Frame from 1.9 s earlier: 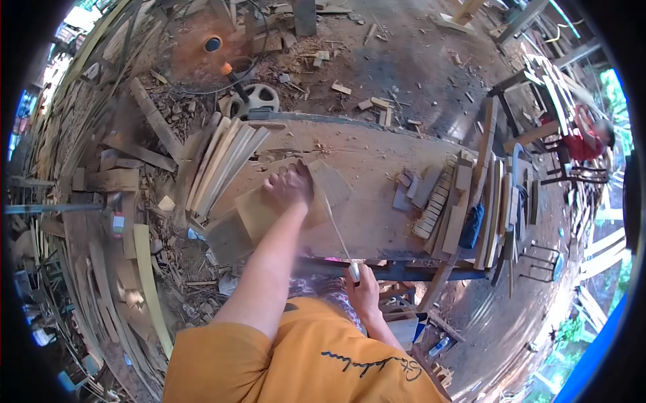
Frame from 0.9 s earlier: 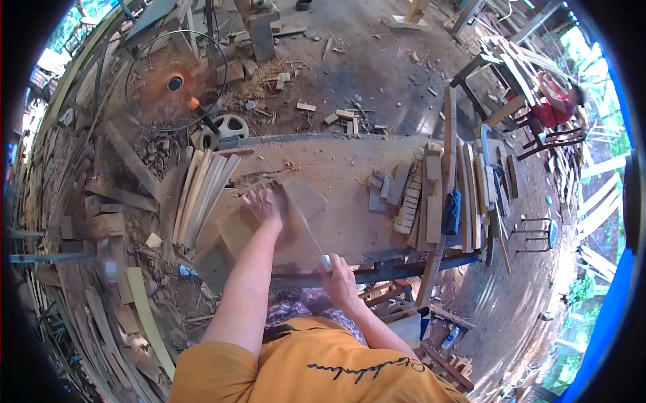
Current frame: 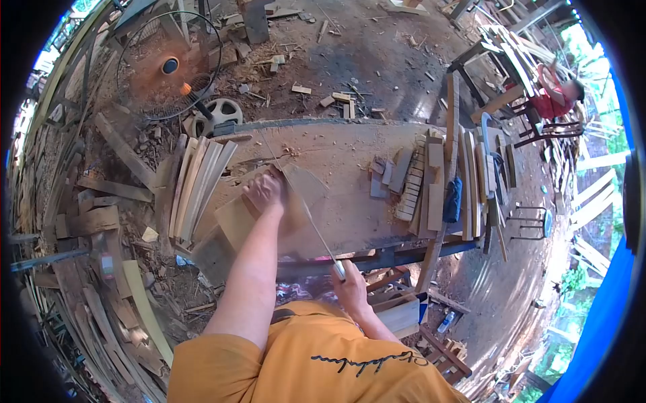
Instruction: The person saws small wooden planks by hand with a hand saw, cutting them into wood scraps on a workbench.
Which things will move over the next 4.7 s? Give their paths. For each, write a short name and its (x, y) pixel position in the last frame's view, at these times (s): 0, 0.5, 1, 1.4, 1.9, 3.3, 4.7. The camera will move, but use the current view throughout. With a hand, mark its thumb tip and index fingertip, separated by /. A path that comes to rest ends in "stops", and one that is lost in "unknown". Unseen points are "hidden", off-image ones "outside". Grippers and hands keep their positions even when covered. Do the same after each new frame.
hand saw with white handle: (316, 229) (295, 199) (307, 214) (300, 203) (306, 212) (301, 198) (305, 210)
left hand: (270, 170)/(268, 181) (260, 173)/(257, 182) (261, 180)/(261, 184) (263, 174)/(263, 184) (262, 173)/(264, 185) (273, 172)/(270, 178) (264, 180)/(259, 185)
right hand: (332, 270)/(339, 266) (326, 250)/(334, 244) (336, 261)/(342, 255) (337, 258)/(344, 253) (338, 264)/(345, 258) (317, 244)/(326, 236) (331, 268)/(339, 258)

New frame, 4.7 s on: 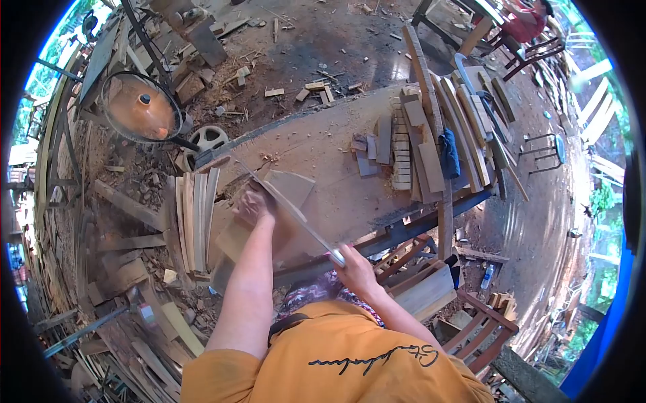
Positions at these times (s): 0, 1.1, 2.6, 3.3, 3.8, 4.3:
hand saw with white handle: (292, 213) (282, 206) (279, 205) (297, 218) (300, 219) (290, 211)
left hand: (255, 193)/(253, 199) (245, 186)/(254, 202) stops
right hand: (335, 262)/(339, 250) (332, 252)/(335, 242) (324, 243)/(331, 236) (333, 252)/(339, 243) (335, 253)/(342, 246) (322, 244)/(328, 238)

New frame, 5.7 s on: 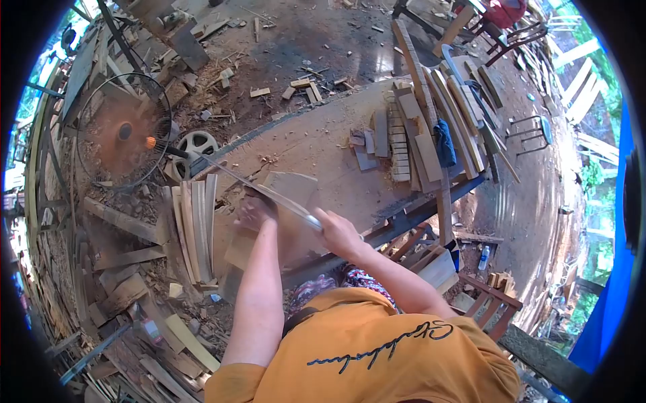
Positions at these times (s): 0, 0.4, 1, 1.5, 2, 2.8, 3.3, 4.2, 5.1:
hand saw with white handle: (273, 195) (283, 202) (282, 195) (307, 216) (295, 212) (300, 214) (298, 213) (274, 198) (301, 216)
left hand: (251, 199)/(248, 200) (249, 197)/(252, 202) (263, 181)/(257, 192) (245, 195)/(247, 198) (252, 197)/(251, 202) (254, 197)/(252, 206) (250, 191)/(257, 204) (253, 191)/(255, 197) (259, 193)/(256, 198)
right hand: (320, 228)/(324, 222) (329, 237)/(332, 228) (322, 246)/(327, 235) (358, 254)/(358, 246) (349, 253)/(350, 243) (343, 251)/(345, 241) (343, 254)/(343, 243) (309, 229)/(314, 222) (344, 252)/(349, 242)

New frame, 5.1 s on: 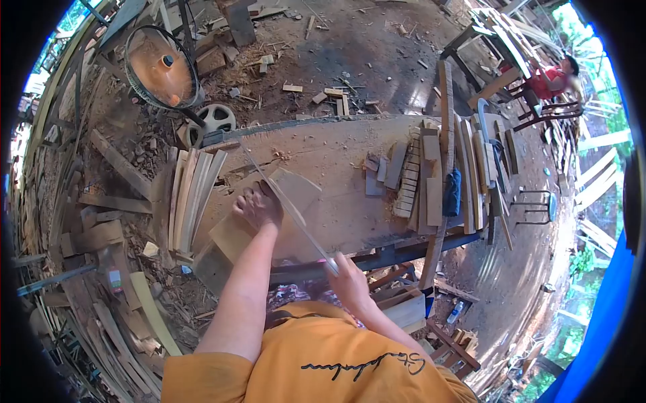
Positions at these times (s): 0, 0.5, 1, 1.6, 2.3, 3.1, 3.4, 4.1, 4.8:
hand saw with white handle: (297, 220) (287, 205) (285, 203) (295, 222) (287, 206) (295, 212) (289, 206) (299, 225) (298, 221)
right hand: (327, 267)/(334, 259) (314, 247)/(321, 242) (299, 243)/(309, 237) (317, 271)/(325, 266) (309, 253)/(316, 247) (316, 261)/(325, 253) (316, 260)/(326, 255) stops

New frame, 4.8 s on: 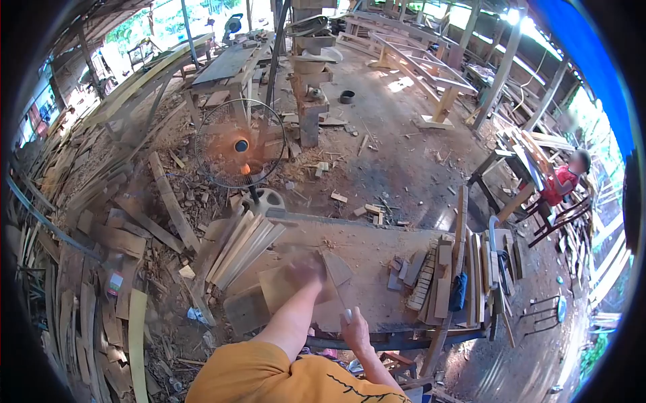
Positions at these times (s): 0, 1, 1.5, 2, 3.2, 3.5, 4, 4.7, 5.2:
hand saw with white handle: (336, 287) (330, 274) (329, 271) (329, 268) (332, 269) (335, 279) (348, 286) (332, 294) (334, 295)
right hand: (342, 316)/(351, 315) (341, 316)/(350, 316) (342, 312)/(350, 311) (340, 306)/(349, 304) (339, 307)/(346, 305) (337, 309)/(346, 308) (351, 331)/(358, 327) (342, 348)/(352, 341) (343, 348)/(353, 344)

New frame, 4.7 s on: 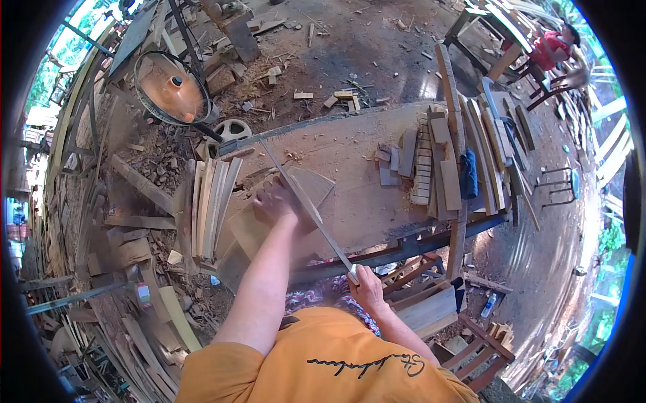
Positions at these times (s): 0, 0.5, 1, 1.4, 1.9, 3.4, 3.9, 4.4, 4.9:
hand saw with white handle: (315, 219) (317, 220) (312, 210) (316, 218) (312, 210) (312, 211) (314, 215) (309, 206) (301, 188)
right hand: (349, 280)/(356, 269) (348, 281)/(358, 273) (345, 270)/(353, 263) (347, 278)/(354, 270) (344, 268)/(349, 257) (342, 265)/(348, 255) (344, 266)/(350, 259) (337, 257)/(343, 249) (330, 241)/(335, 234)

